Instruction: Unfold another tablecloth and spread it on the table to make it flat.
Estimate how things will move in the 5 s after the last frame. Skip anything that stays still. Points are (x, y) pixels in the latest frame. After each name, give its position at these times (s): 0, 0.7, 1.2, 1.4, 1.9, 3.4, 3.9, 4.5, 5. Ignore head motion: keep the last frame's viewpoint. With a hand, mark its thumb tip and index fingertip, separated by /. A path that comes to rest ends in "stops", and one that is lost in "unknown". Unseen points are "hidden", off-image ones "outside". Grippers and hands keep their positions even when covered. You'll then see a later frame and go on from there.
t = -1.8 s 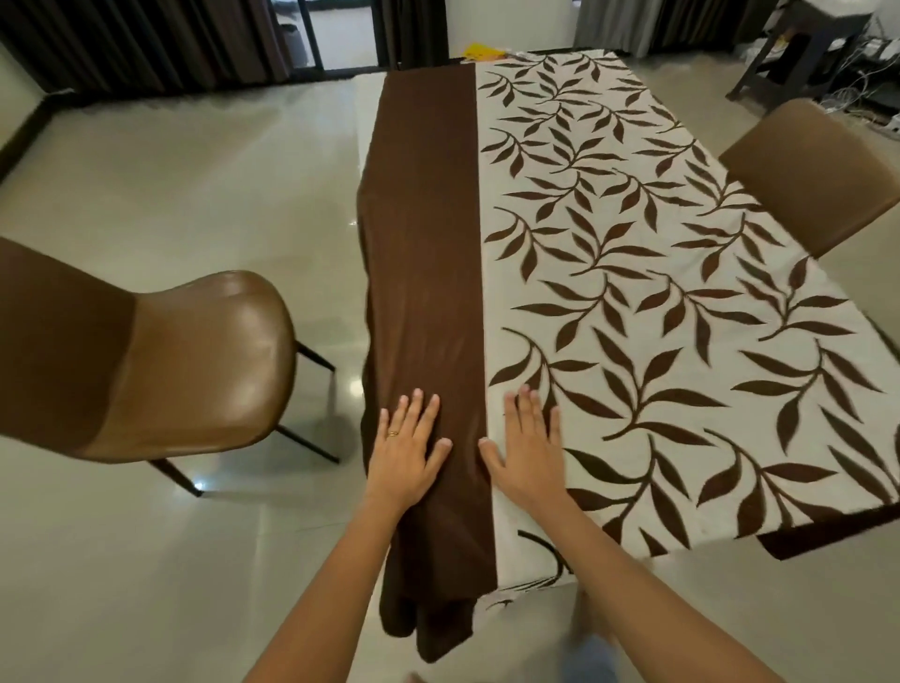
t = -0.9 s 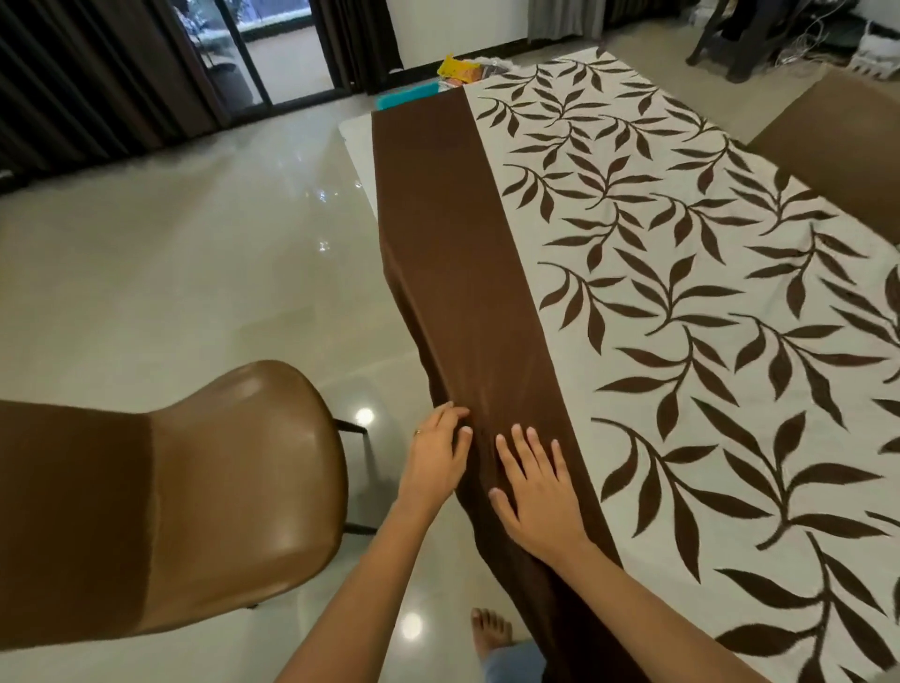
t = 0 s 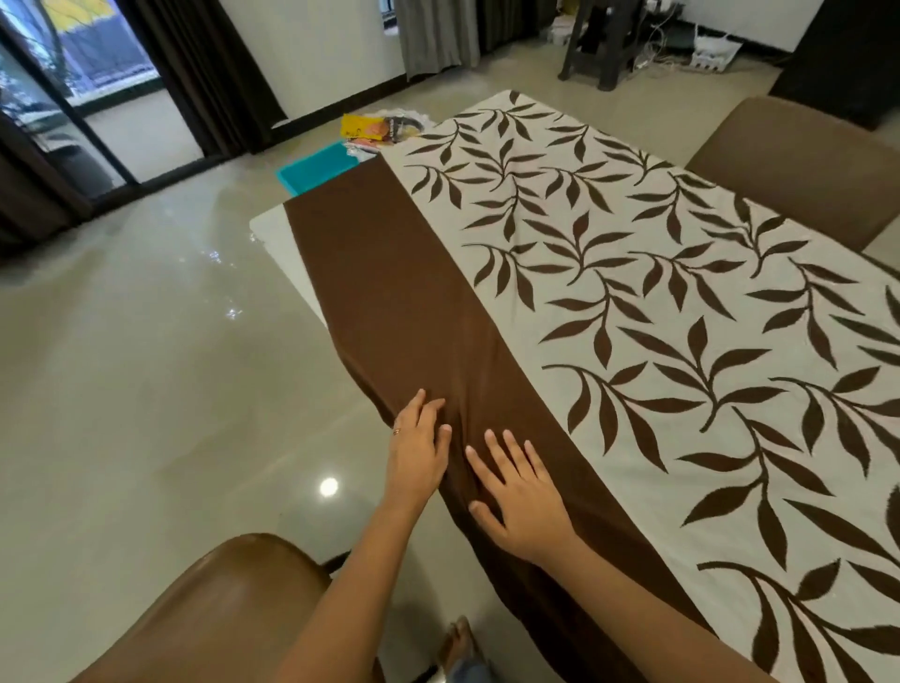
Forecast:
brown and white leaf-patterned tablecloth: (661, 345) (582, 307) (545, 262) (517, 248) (477, 227) (446, 226) (457, 217) (507, 257) (588, 318)
left hand: (444, 421)/(439, 399) (398, 356)/(393, 326) (373, 292)/(366, 289) (354, 268)/(347, 254) (327, 230)/(318, 210) (287, 217)/(275, 203) (326, 210)/(317, 193) (395, 261)/(390, 235) (473, 344)/(458, 309)
right hand: (472, 495)/(473, 446) (411, 369)/(423, 340) (393, 289)/(405, 263) (356, 291)/(382, 266) (330, 294)/(347, 285) (318, 252)/(341, 226) (363, 242)/(384, 226) (442, 288)/(465, 269) (616, 470)/(667, 452)

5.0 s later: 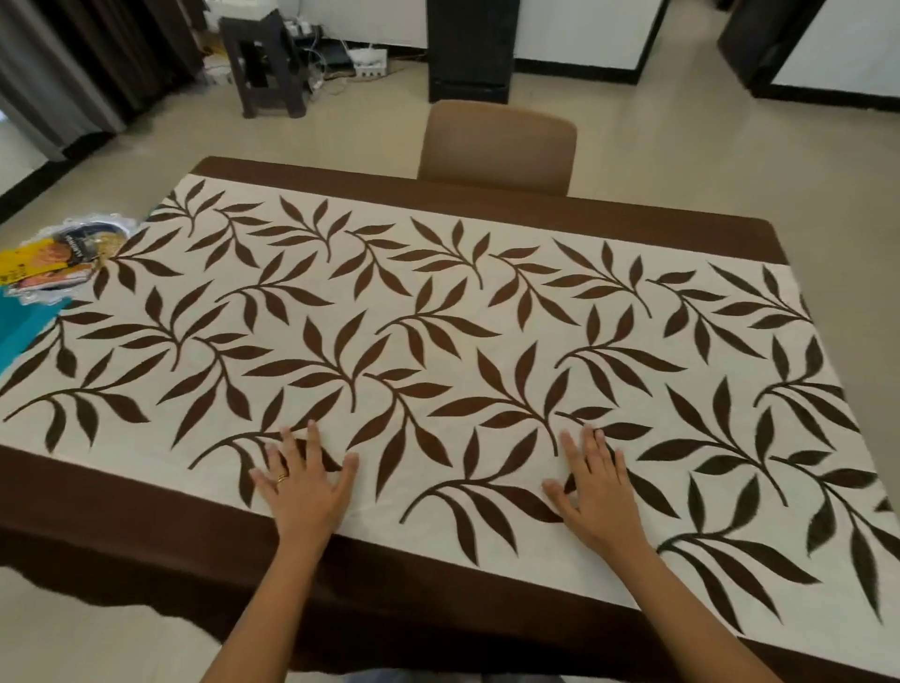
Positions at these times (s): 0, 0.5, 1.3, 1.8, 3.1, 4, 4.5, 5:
brown and white leaf-patterned tablecloth: (443, 359) (489, 370) (483, 374) (482, 354) (481, 342) (406, 320) (342, 323) (317, 326)
left hand: (353, 454)/(309, 423) (584, 507)/(552, 447) (613, 506)/(595, 446) (633, 423)/(611, 372) (420, 416)/(378, 384) (214, 468)/(180, 443) (141, 469)/(118, 443) (142, 469)/(116, 442)
right hand: (547, 477)/(568, 431) (698, 504)/(718, 463) (782, 500)/(812, 467) (800, 422)/(813, 398) (712, 464)/(732, 431) (360, 498)/(377, 445) (336, 499)/(359, 448) (293, 489)/(327, 435)

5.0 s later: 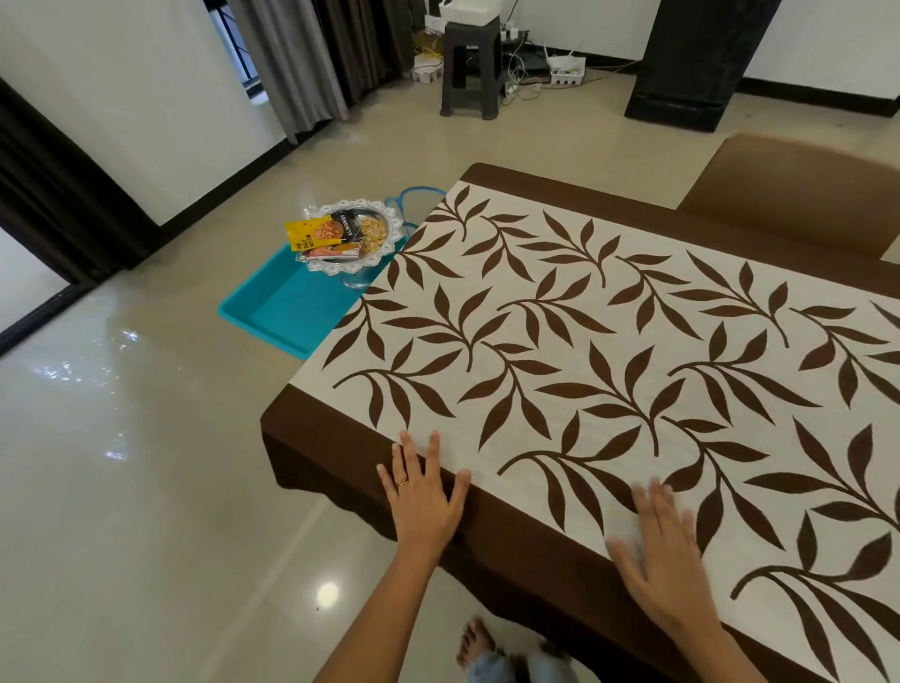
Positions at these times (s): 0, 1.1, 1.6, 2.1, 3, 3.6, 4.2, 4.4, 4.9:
brown and white leaf-patterned tablecloth: (661, 373) (563, 356) (488, 330) (479, 329) (567, 354) (644, 382) (676, 382) (696, 389) (709, 403)
left hand: (465, 465)/(431, 429) (337, 412)/(335, 383) (296, 388)/(292, 359) (289, 383)/(301, 360) (342, 416)/(349, 383) (385, 429)/(391, 392) (526, 525)/(537, 478) (568, 546)/(579, 500) (621, 582)/(634, 533)
right hand: (609, 533)/(632, 482) (346, 444)/(366, 412) (313, 424)/(331, 395) (299, 419)/(318, 390) (376, 455)/(401, 422) (499, 518)/(535, 488) (612, 588)/(646, 554) (645, 599)/(684, 567) (687, 632)/(721, 597)

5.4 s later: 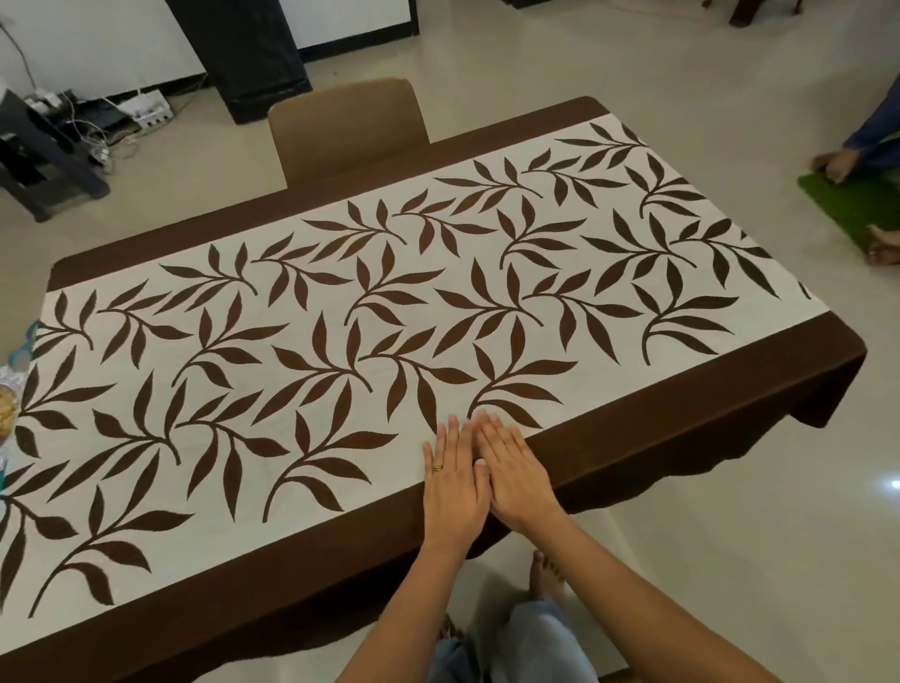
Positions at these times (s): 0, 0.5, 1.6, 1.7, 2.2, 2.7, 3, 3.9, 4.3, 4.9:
brown and white leaf-patterned tablecloth: (373, 324) (387, 312) (422, 304) (429, 307) (496, 283) (501, 277) (511, 265) (559, 234) (543, 242) (583, 223)
left hand: (482, 456)/(463, 418) (499, 456)/(468, 421) (585, 418)/(555, 391) (619, 406)/(591, 380) (637, 401)/(607, 370) (728, 351)/(695, 332) (726, 356)/(698, 329) (789, 321)/(734, 319) (782, 322)/(738, 323) (780, 285)/(742, 294)
right hand: (478, 464)/(481, 424) (577, 431)/(577, 391) (635, 399)/(633, 363) (629, 408)/(620, 373) (788, 342)/(777, 311) (736, 352)/(720, 323) (779, 338)/(763, 309) (832, 328)/(796, 302) (784, 312)/(744, 302) (754, 274)/(713, 272)

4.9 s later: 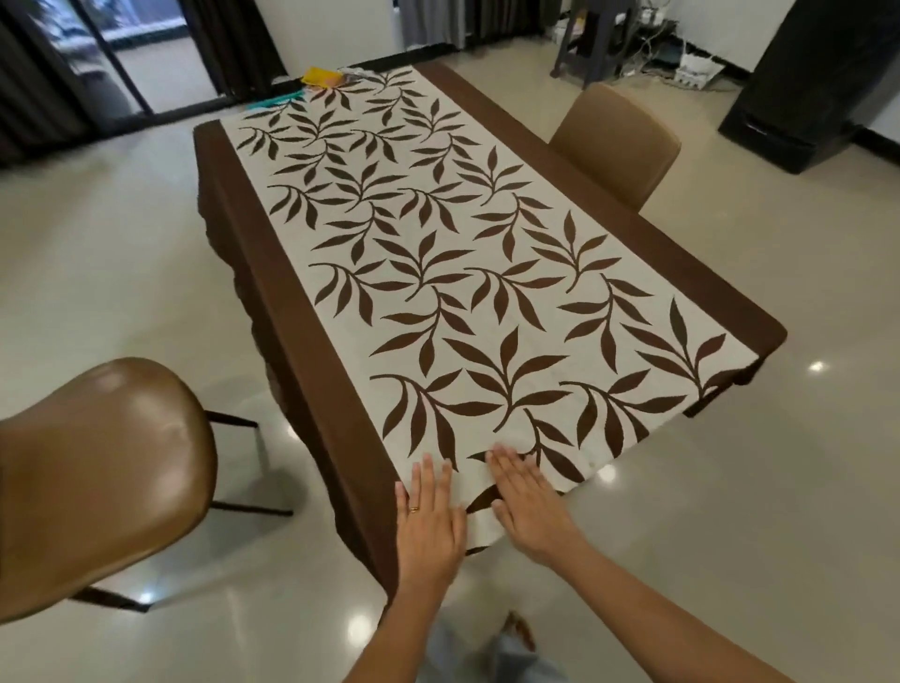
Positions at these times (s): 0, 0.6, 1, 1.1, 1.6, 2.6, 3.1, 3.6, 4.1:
brown and white leaf-patterned tablecloth: (415, 232) (421, 225) (450, 218) (450, 217) (467, 209) (519, 188) (509, 185) (529, 184) (544, 184)
left hand: (460, 499)/(448, 462) (471, 502)/(452, 462) (565, 429)/(539, 400) (571, 424)/(546, 397) (563, 429)/(537, 405) (638, 368)/(600, 356) (713, 331)/(672, 321) (717, 307)/(681, 308) (721, 303)/(686, 312)
right hand: (493, 496)/(493, 455) (586, 432)/(582, 399) (560, 437)/(546, 399) (565, 437)/(552, 398) (678, 357)/(664, 331) (722, 315)/(706, 293) (720, 311)/(702, 288) (703, 301)/(675, 283) (709, 299)/(678, 286)

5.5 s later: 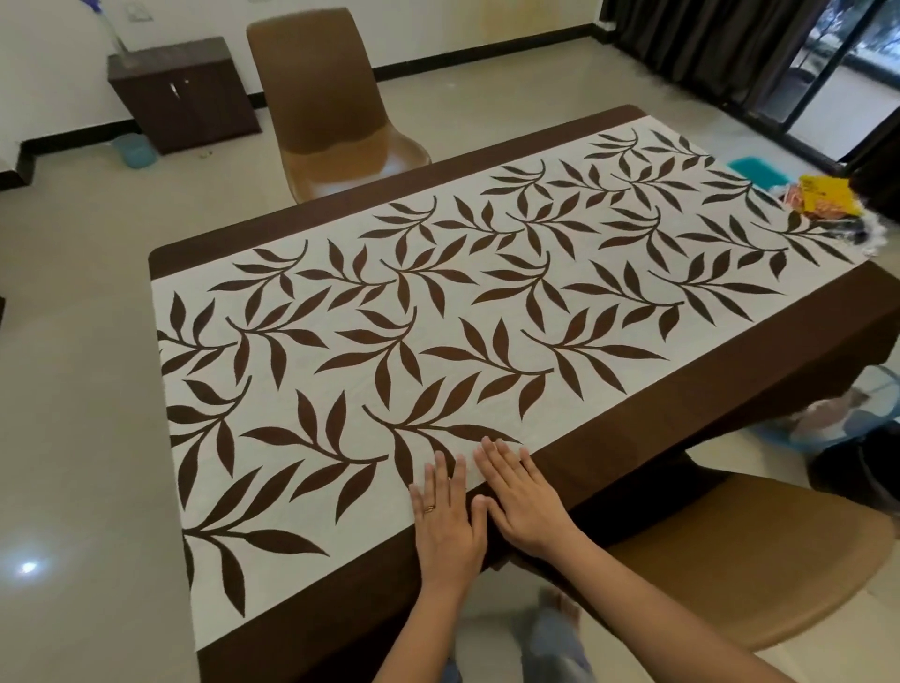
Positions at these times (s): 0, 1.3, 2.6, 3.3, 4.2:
brown and white leaf-patterned tablecloth: (471, 296) (535, 283) (640, 241) (676, 235) (662, 242)
left hand: (474, 497)/(452, 460) (610, 430)/(570, 418) (747, 356)/(704, 335) (821, 307)/(784, 287) (819, 317)/(783, 299)
right hand: (484, 491)/(482, 448) (703, 377)/(694, 345) (839, 290)/(829, 264) (864, 290)/(847, 259) (822, 315)/(803, 287)

